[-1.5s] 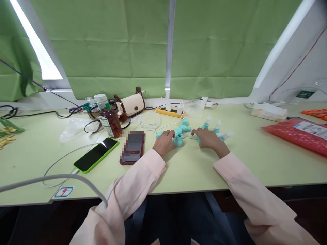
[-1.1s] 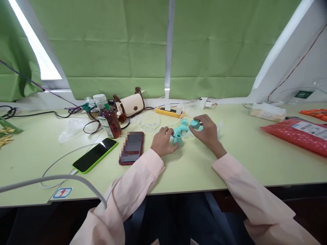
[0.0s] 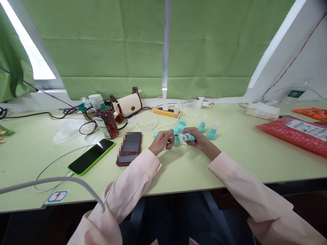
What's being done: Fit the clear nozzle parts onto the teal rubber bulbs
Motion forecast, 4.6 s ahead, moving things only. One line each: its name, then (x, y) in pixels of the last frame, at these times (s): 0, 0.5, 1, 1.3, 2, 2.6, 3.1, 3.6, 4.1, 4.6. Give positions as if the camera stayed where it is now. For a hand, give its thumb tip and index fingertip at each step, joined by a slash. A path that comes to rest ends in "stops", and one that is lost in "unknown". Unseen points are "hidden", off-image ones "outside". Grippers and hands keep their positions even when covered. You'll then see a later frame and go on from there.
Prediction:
teal rubber bulb: (190, 137) (187, 135) (185, 137) (185, 138) (182, 140) (184, 138) (184, 138) (183, 139) (183, 140) (185, 140)
clear plastic nozzle: (183, 137) (177, 137) (174, 131) stops
left hand: (176, 130)/(172, 142) (171, 136)/(171, 134) (178, 135)/(177, 130) (176, 135)/(175, 127) (174, 132)/(175, 134) (175, 132)/(175, 133) (175, 133)/(175, 134) (174, 134)/(174, 134) (171, 133)/(172, 135) (171, 134)/(169, 139)
right hand: (185, 129)/(186, 135) (182, 131)/(183, 134) (181, 135)/(178, 133) (181, 134)/(180, 132) (179, 135)/(181, 134) (179, 136)/(182, 133) (178, 137)/(181, 134) (178, 136)/(182, 135) (179, 133)/(180, 134) (183, 130)/(181, 134)

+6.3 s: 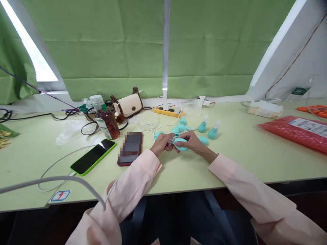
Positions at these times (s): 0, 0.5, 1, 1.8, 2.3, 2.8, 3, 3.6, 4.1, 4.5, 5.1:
teal rubber bulb: (181, 144) (188, 138) (188, 134) (195, 132) stops
teal rubber bulb: (203, 142) (203, 142) (203, 142) (195, 141) (191, 146) (189, 147) (188, 148) (187, 149) (189, 149) (188, 147) (184, 148)
clear plastic nozzle: (171, 141) (161, 132) (167, 138) hidden hidden hidden hidden hidden hidden hidden hidden
clear plastic nozzle: hidden hidden (190, 143) (187, 142) (182, 147) (179, 145) (180, 141) (178, 139) (179, 139) (179, 137) (179, 137)
left hand: (176, 133)/(169, 146) (168, 128)/(164, 137) (169, 142)/(168, 136) (168, 145)/(168, 141) (186, 149)/(178, 149) (178, 137)/(174, 150) (176, 134)/(174, 146) (174, 140)/(174, 140) (179, 141)/(177, 145) (178, 139)/(178, 138) (178, 140)/(179, 142)
right hand: (177, 145)/(175, 145) (184, 137)/(181, 137) (188, 132)/(188, 130) (194, 145)/(192, 142) (189, 149)/(186, 147) unknown

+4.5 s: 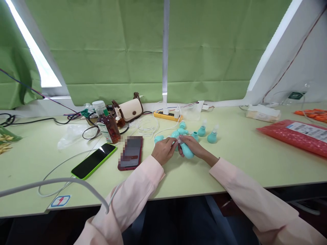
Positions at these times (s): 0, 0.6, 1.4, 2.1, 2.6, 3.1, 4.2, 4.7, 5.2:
teal rubber bulb: (187, 151) (183, 152) (184, 153) (184, 151) (183, 150) (187, 146) (184, 151) (180, 152) (188, 145)
clear plastic nozzle: (179, 141) (178, 141) (178, 142) (178, 140) (179, 140) (186, 134) (175, 144) (173, 147) (167, 140)
left hand: (178, 144)/(178, 142) (178, 144)/(179, 146) (177, 145)/(177, 148) (177, 143)/(177, 145) (177, 142)/(179, 144) (170, 140)/(171, 141) (181, 143)/(177, 152) (179, 143)/(173, 151) (171, 133)/(165, 144)
right hand: (180, 136)/(179, 145) (178, 137)/(178, 146) (178, 140)/(178, 148) (180, 136)/(179, 144) (179, 138)/(179, 146) (185, 132)/(183, 139) (179, 143)/(178, 153) (174, 155)/(175, 155) (183, 145)/(184, 146)

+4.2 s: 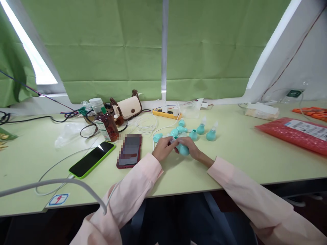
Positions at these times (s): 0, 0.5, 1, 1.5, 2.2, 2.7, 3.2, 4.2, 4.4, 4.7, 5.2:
teal rubber bulb: (183, 149) (180, 149) (187, 143) stops
teal rubber bulb: (211, 135) (211, 135) (211, 135) (211, 135) (211, 135) (211, 135) (184, 158) stops
clear plastic nozzle: (175, 142) (173, 145) (166, 138) (169, 147) (169, 148) (169, 148) hidden hidden hidden hidden hidden
clear plastic nozzle: (215, 126) (215, 126) (215, 126) (215, 126) (216, 126) (216, 126) (180, 143) stops
left hand: (180, 141)/(176, 150) (179, 141)/(172, 148) (170, 131)/(165, 142) (172, 154)/(169, 151) (156, 163)/(158, 157) (166, 150)/(163, 144) (170, 150)/(167, 147) (175, 153)/(177, 154) (175, 153)/(178, 148) stops
right hand: (178, 141)/(178, 150) (173, 153)/(174, 153) (182, 143)/(184, 144) (187, 144)/(183, 139) (212, 127)/(217, 121) (211, 132)/(213, 133) (179, 155)/(188, 157) (177, 158)/(183, 159) (178, 154)/(184, 156) (177, 154)/(184, 156) (177, 155)/(182, 155)

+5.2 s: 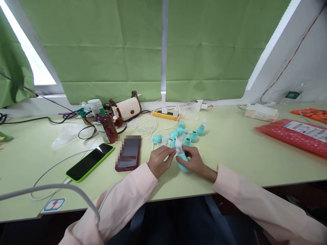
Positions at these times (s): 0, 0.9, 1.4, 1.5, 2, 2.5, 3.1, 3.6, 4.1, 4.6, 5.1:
teal rubber bulb: (183, 163) (182, 164) (184, 162) (183, 162) (186, 158) (181, 159) (180, 160) (184, 155) (182, 159) (179, 164) (198, 140)
clear plastic nozzle: (178, 146) (176, 147) (178, 146) (177, 146) (183, 142) (169, 149) (170, 154) (175, 146) (171, 152) (169, 158) (158, 143)
left hand: (175, 152)/(177, 152) (173, 153)/(174, 157) (176, 153)/(179, 151) (176, 153)/(178, 153) (165, 152)/(166, 152) (160, 141)/(165, 140) (164, 140)/(161, 152) (170, 161)/(166, 156) (165, 154)/(168, 152) (173, 150)/(166, 161) (164, 143)/(157, 148)
right hand: (177, 157)/(181, 158) (176, 158)/(180, 159) (176, 156)/(179, 157) (176, 156)/(181, 157) (179, 153)/(186, 154) (176, 156)/(176, 162) (175, 162)/(176, 164) (178, 153)/(180, 159) (175, 158)/(177, 162) (174, 166)/(174, 168) (196, 141)/(194, 140)

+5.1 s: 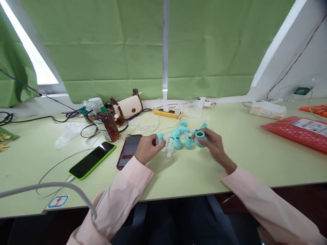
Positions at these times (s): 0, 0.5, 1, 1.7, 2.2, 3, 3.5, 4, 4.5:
teal rubber bulb: (201, 140) (206, 145) (208, 146) stops
teal rubber bulb: (203, 127) (203, 127) (203, 127) (206, 124) (185, 161) (184, 155) (183, 156) stops
clear plastic nozzle: (159, 142) (162, 149) (164, 149) hidden hidden hidden hidden hidden hidden
clear plastic nozzle: (206, 120) (206, 120) (206, 120) (214, 115) (173, 150) (175, 142) (176, 142) (174, 142) (174, 144)
left hand: (165, 142)/(158, 147) (162, 153)/(163, 149) (165, 152)/(164, 146) (167, 150)/(164, 145) (180, 159)/(177, 154) (175, 148)/(175, 147) (174, 146)/(176, 146) (172, 149)/(175, 149) (171, 150)/(173, 153)
right hand: (198, 140)/(196, 138) (204, 143)/(202, 140) (207, 138)/(207, 137) (210, 121)/(214, 119) (175, 161)/(181, 158) (178, 152)/(182, 151) (179, 152)/(182, 151) (178, 150)/(183, 152) (177, 154)/(183, 153)

